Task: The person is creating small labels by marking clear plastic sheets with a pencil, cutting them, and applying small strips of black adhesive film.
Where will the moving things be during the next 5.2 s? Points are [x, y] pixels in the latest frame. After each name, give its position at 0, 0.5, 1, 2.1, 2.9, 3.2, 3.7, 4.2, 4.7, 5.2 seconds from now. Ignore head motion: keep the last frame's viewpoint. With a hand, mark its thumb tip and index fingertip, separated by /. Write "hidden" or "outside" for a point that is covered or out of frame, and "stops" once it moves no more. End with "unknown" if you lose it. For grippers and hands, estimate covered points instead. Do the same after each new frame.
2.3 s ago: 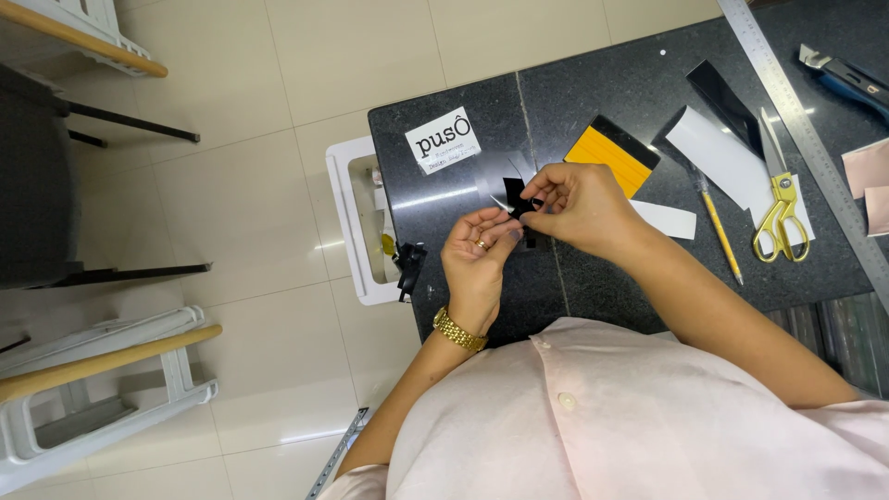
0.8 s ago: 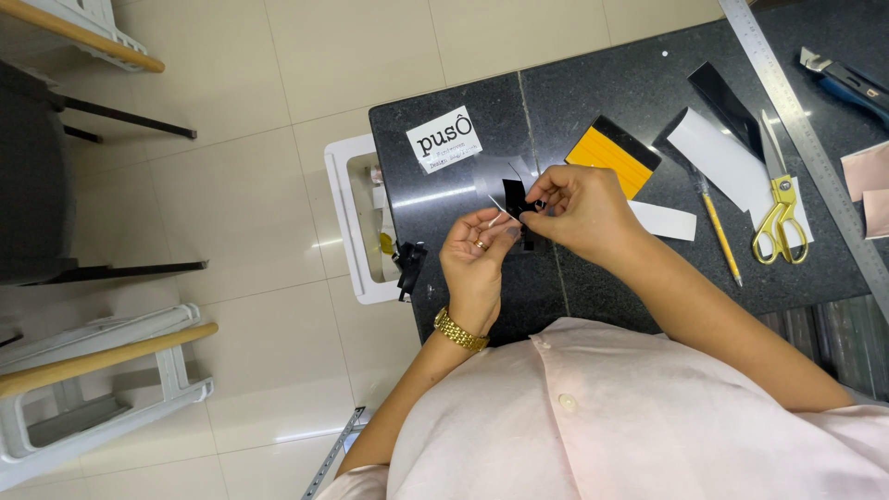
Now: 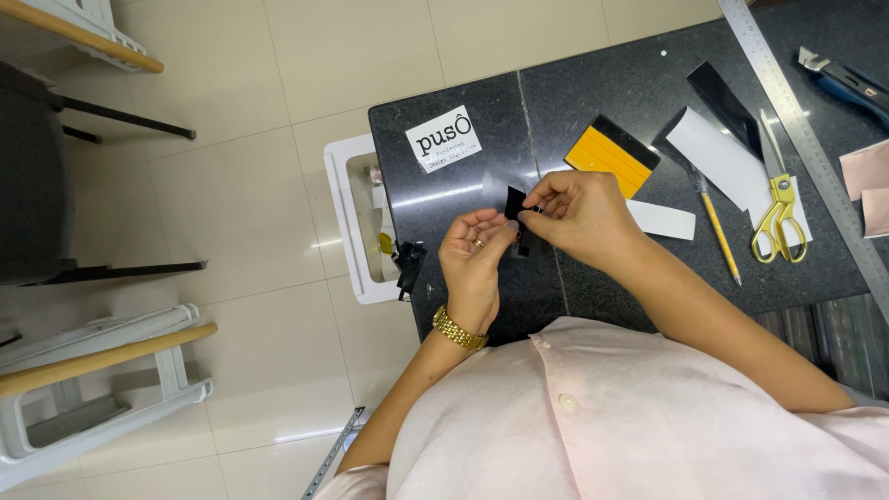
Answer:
right hand: [526, 221]/[529, 209] [530, 217]/[532, 203] [531, 211]/[530, 196] [524, 212]/[519, 177] [526, 214]/[516, 189] [523, 214]/[513, 190] [523, 214]/[514, 192] [520, 211]/[511, 196] stops

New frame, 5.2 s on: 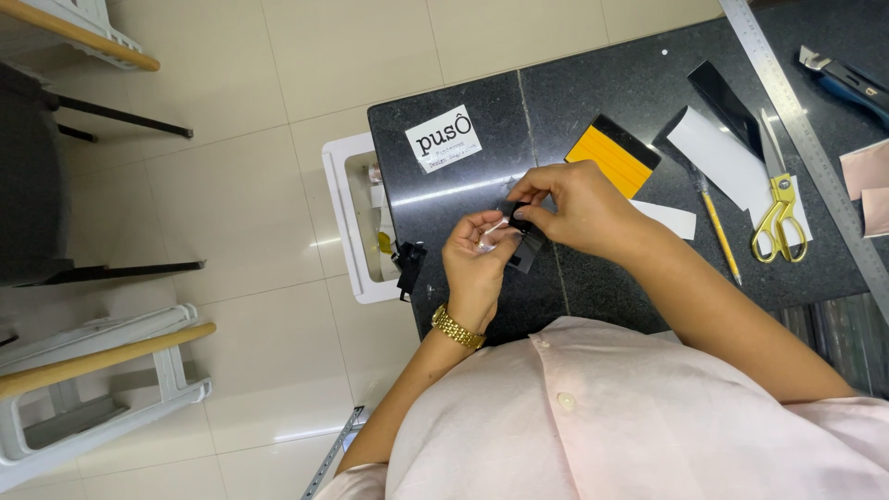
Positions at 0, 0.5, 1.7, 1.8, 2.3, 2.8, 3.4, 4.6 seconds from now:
right hand: [524, 211]/[515, 200] [524, 225]/[513, 192] [526, 221]/[514, 182] [526, 220]/[513, 185] [524, 214]/[520, 188] [529, 211]/[528, 193] [532, 213]/[533, 192] [527, 212]/[534, 188]

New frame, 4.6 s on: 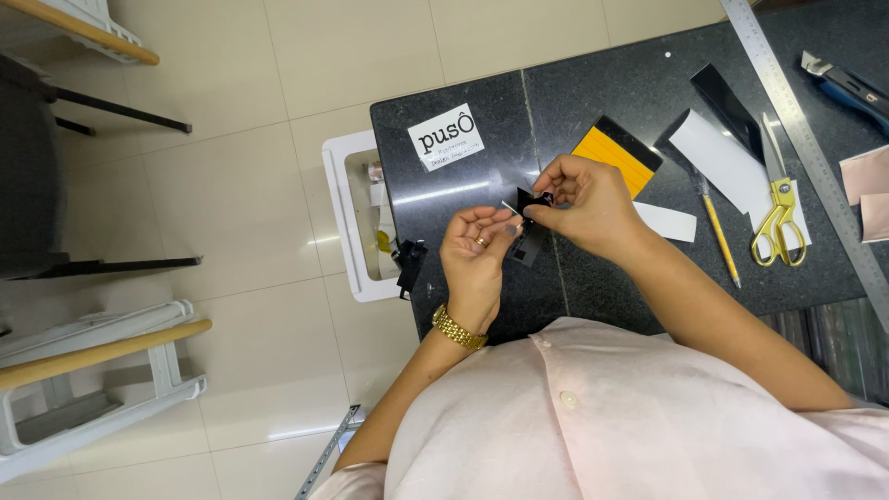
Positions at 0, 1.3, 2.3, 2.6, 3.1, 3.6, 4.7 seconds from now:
clear plastic sheet with black film: [525, 215] [523, 213] [523, 215] [525, 217] [522, 216] [517, 231] [535, 206]
left hand: [513, 229]/[493, 210] [514, 227]/[495, 212] [513, 228]/[493, 213] [512, 228]/[492, 210] [515, 229]/[505, 208] [498, 229]/[496, 223] [535, 261]/[541, 251]
right hand: [530, 212]/[536, 188] [528, 216]/[536, 189] [531, 214]/[535, 183] [533, 207]/[539, 177] [537, 210]/[540, 176] [523, 214]/[509, 200] [560, 245]/[516, 229]

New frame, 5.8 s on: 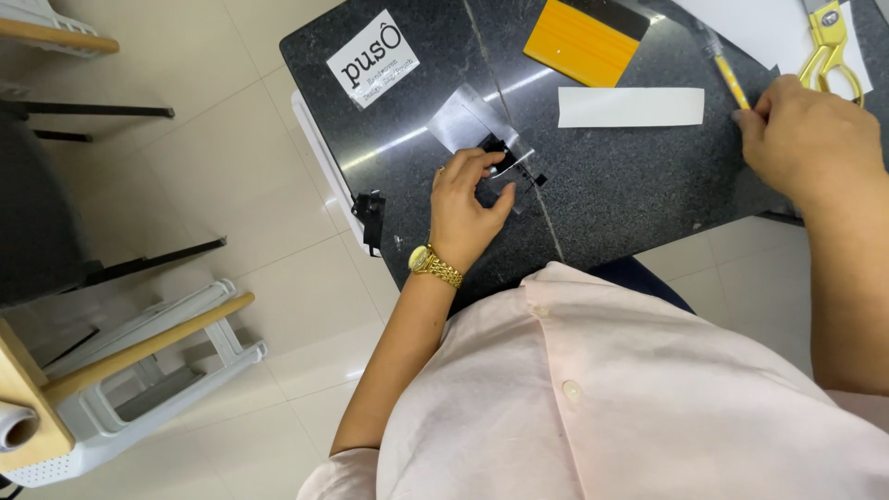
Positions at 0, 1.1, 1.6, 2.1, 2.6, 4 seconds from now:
clear plastic sheet with black film: [483, 136] [476, 136] [491, 169] [490, 148] [496, 154] [494, 143]
yellow pencil-like craft knife: [731, 79] [602, 179] [612, 134] [560, 132] [560, 149] [557, 102]
left hand: [510, 186]/[503, 158] [512, 175]/[507, 159] [505, 196]/[512, 198] [497, 195]/[510, 202] [494, 195]/[501, 201] [497, 202]/[502, 204]
right hand: [747, 113]/[773, 121] [544, 166]/[551, 168] [537, 151]/[533, 134] [515, 140]/[507, 105] [521, 142]/[527, 116] [514, 154]/[515, 161]

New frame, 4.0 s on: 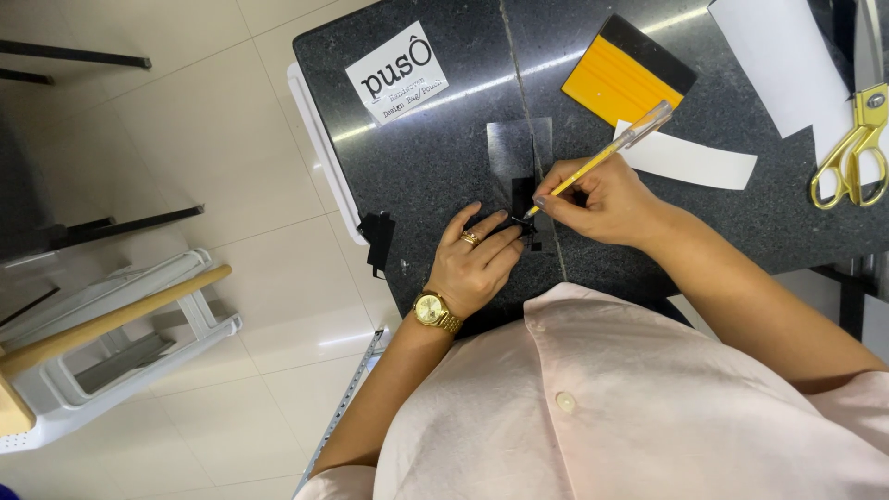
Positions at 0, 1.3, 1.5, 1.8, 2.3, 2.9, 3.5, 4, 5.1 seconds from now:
yellow pencil-like craft knife: [599, 158] [594, 162] [609, 141] [650, 160] [593, 222] [602, 230] [597, 233] [594, 227] [593, 221]
left hand: [519, 246]/[521, 246] [519, 240]/[524, 237] [517, 226]/[528, 219] [512, 229]/[522, 203] [512, 229]/[513, 207] [517, 235]/[515, 223] [514, 234]/[517, 224] stops
right hand: [541, 198]/[542, 205] [538, 200]/[543, 211] [543, 185]/[539, 187] [569, 155]/[555, 154] [533, 202]/[545, 190] [550, 203]/[561, 199] [544, 207]/[557, 199] [541, 202]/[550, 192] [541, 197]/[545, 186]

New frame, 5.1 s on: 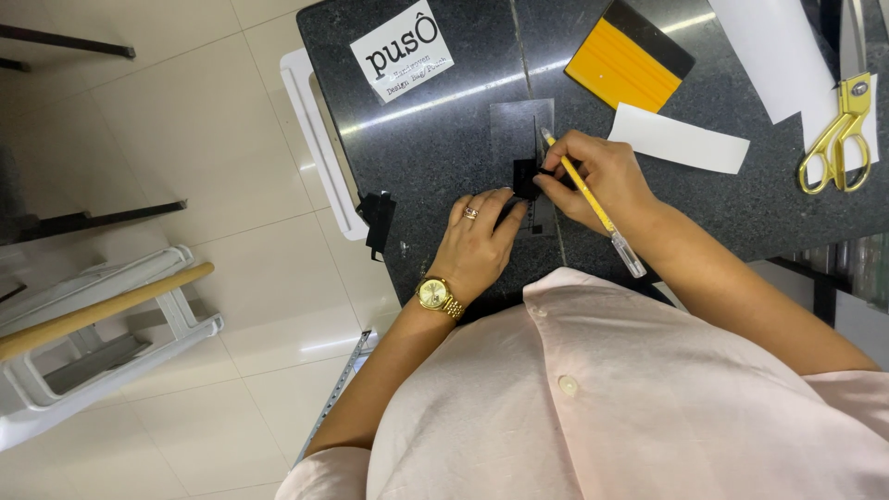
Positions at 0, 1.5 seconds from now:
right hand: [542, 179]/[547, 168] [520, 168]/[527, 160]

